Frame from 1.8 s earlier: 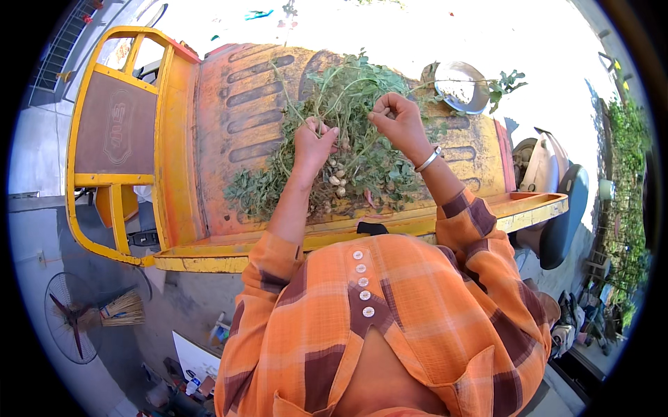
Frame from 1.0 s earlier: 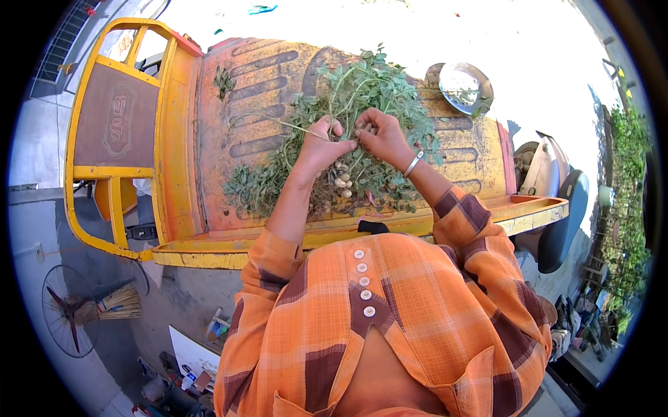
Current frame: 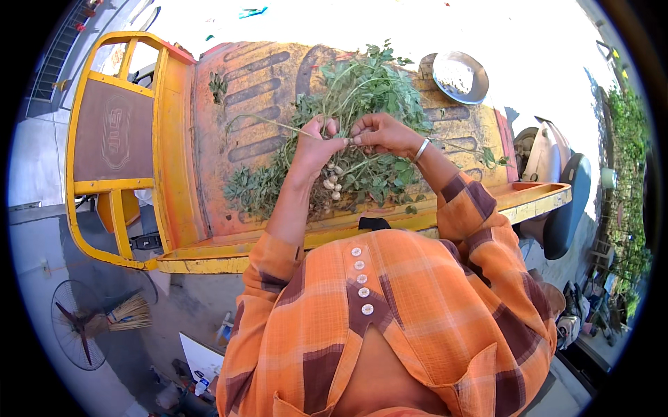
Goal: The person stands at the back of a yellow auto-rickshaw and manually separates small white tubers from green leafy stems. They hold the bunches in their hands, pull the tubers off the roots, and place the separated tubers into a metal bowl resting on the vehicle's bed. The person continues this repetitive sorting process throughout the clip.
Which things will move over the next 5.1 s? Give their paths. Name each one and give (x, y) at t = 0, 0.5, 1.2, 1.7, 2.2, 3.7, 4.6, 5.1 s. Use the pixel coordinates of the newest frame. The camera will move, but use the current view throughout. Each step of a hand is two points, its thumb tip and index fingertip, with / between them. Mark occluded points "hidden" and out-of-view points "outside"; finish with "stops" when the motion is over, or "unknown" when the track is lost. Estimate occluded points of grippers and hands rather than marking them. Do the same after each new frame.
leafy peanut plant with pods: (342, 113) (339, 113) (312, 102) (295, 85) (308, 84) (278, 90) (278, 95) (264, 94)
left hand: (345, 141)/(329, 134) (339, 142)/(326, 135) (304, 127)/(292, 129) (282, 118)/(273, 122) (286, 114)/(282, 117) (304, 138)/(305, 142) (278, 124)/(287, 125) (287, 124)/(286, 126)
right hand: (357, 140)/(357, 137) (355, 128)/(363, 128) (428, 98)/(425, 102) (471, 78)/(474, 81) (343, 147)/(348, 128) (317, 147)/(318, 144) (328, 117)/(333, 132) (301, 147)/(315, 139)

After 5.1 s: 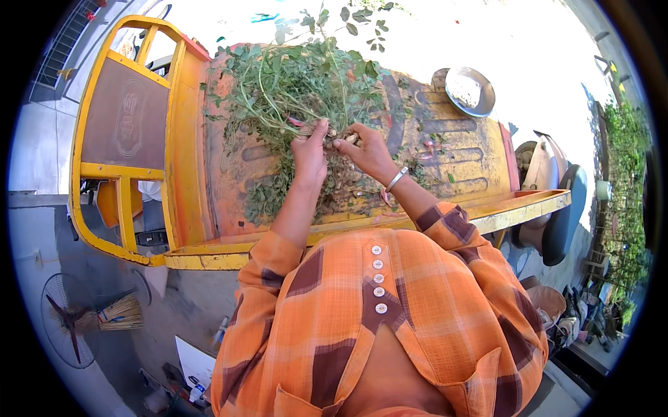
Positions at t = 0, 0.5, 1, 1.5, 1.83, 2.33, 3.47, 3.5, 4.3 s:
leafy peanut plant with pods: (303, 89) (304, 94) (297, 96) (309, 95) (281, 99) (311, 98) (312, 92) (313, 92) (318, 97)
left hand: (321, 120)/(320, 122) (307, 119)/(309, 121) (308, 116)/(309, 119) (320, 119)/(321, 121) (303, 120)/(303, 121) (331, 126)/(336, 130) (325, 121)/(341, 122) (326, 121)/(342, 122) (335, 127)/(344, 131)
right hand: (337, 143)/(348, 137) (347, 147)/(337, 141) (342, 149)/(342, 146) (340, 150)/(345, 151) (375, 117)/(375, 119) (349, 141)/(351, 135) (352, 144)/(349, 137) (353, 147)/(349, 138) (358, 136)/(356, 134)

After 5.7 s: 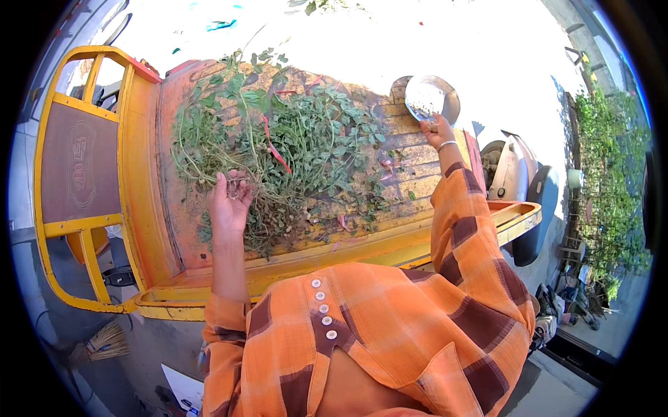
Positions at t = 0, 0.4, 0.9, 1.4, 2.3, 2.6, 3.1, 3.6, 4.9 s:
leafy peanut plant with pods: (224, 136) (205, 140) (197, 135) (212, 136) (276, 134) (283, 130) (277, 133) (280, 136) (240, 135)
left hand: (220, 172)/(234, 171) (206, 171)/(220, 165) (180, 190)/(199, 184) (200, 179)/(220, 175) (278, 178)/(285, 171) (278, 183)/(285, 174) (277, 182)/(283, 171) (269, 172)/(285, 171) (246, 166)/(257, 165)
right hand: (435, 113)/(432, 116) (386, 133)/(385, 134) (261, 157)/(262, 146) (284, 148)/(290, 150) (312, 174)/(312, 174) (315, 165)/(318, 167) (304, 189)/(297, 180) (303, 177)/(307, 176) (384, 142)/(383, 146)

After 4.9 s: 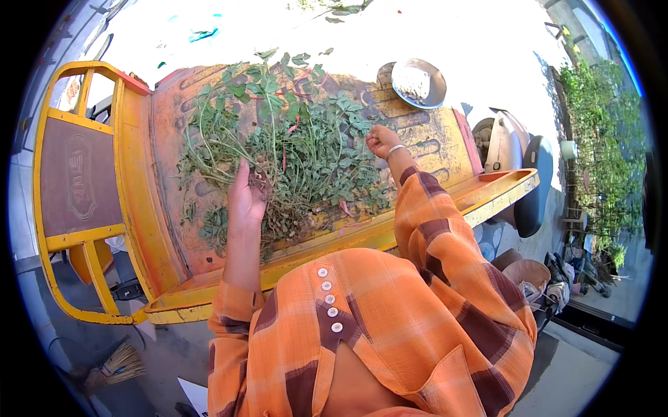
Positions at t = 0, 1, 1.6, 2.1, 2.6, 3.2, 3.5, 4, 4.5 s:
leafy peanut plant with pods: (235, 130) (244, 132) (209, 93) (303, 7) (231, 166) hidden hidden hidden hidden
bunch of peanut plants with red strip: (308, 167) (308, 167) (275, 135) (245, 131) (226, 192) (262, 148) (256, 123) (278, 121) (290, 130)
left hand: (244, 160)/(254, 158) (244, 156)/(272, 148) (289, 172)/(243, 151) (247, 184)/(235, 189) (227, 188)/(223, 194) (228, 168)/(218, 173) (230, 156)/(229, 155) (262, 153)/(253, 150) (268, 152)/(259, 149)
right hand: (373, 126)/(373, 130) (285, 138)/(284, 137) (233, 83)/(231, 88) unknown

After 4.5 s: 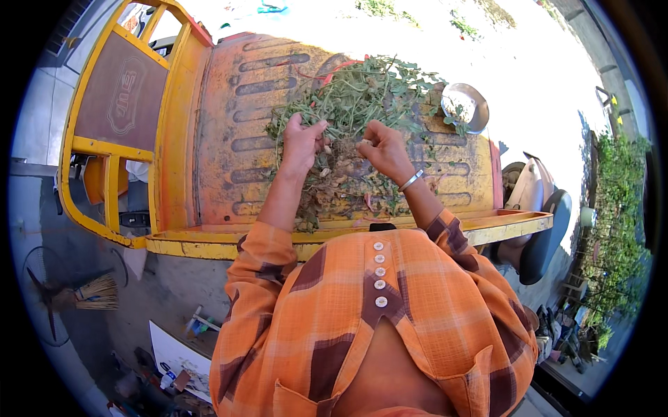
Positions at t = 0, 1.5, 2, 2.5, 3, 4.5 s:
bunch of peanut plants with red strip: (339, 115) (332, 109) (329, 112) (314, 111) (326, 112) (301, 118)
left hand: (322, 120)/(313, 116) (308, 116)/(303, 117) (311, 117)/(304, 118) (295, 113)/(293, 115) (307, 115)/(300, 118) (313, 121)/(305, 125)
right hand: (363, 142)/(373, 142) (344, 143)/(344, 143) (350, 149)/(356, 151) (358, 136)/(357, 142) (344, 142)/(347, 152) (344, 139)/(343, 137)

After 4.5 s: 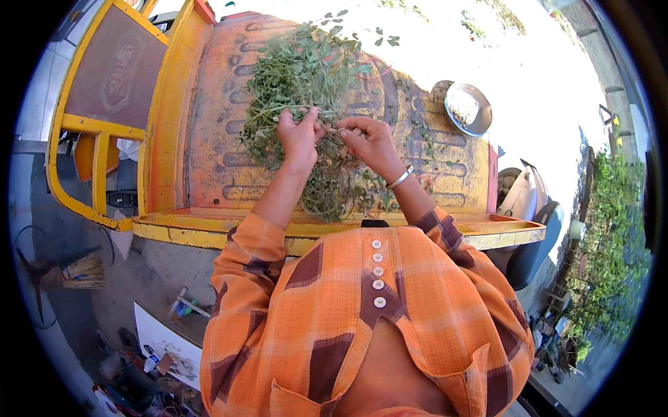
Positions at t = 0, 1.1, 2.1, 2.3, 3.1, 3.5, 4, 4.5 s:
bunch of peanut plants with red strip: (303, 104) (318, 108) (319, 95) (304, 90) (329, 91) (317, 99) (331, 100) (321, 95)
left hand: (315, 108)/(307, 112) (319, 115)/(310, 116) (330, 114)/(324, 112) (336, 116)/(331, 112) (346, 124)/(341, 117) (315, 111)/(309, 111) (309, 107)/(305, 106) (320, 101)/(317, 100)
right hand: (346, 130)/(345, 128) (344, 136)/(348, 130) (358, 119)/(365, 117) (360, 119)/(366, 117) (405, 132)/(404, 134) (459, 113)/(456, 116) (459, 121)/(454, 123) (393, 135)/(397, 129)

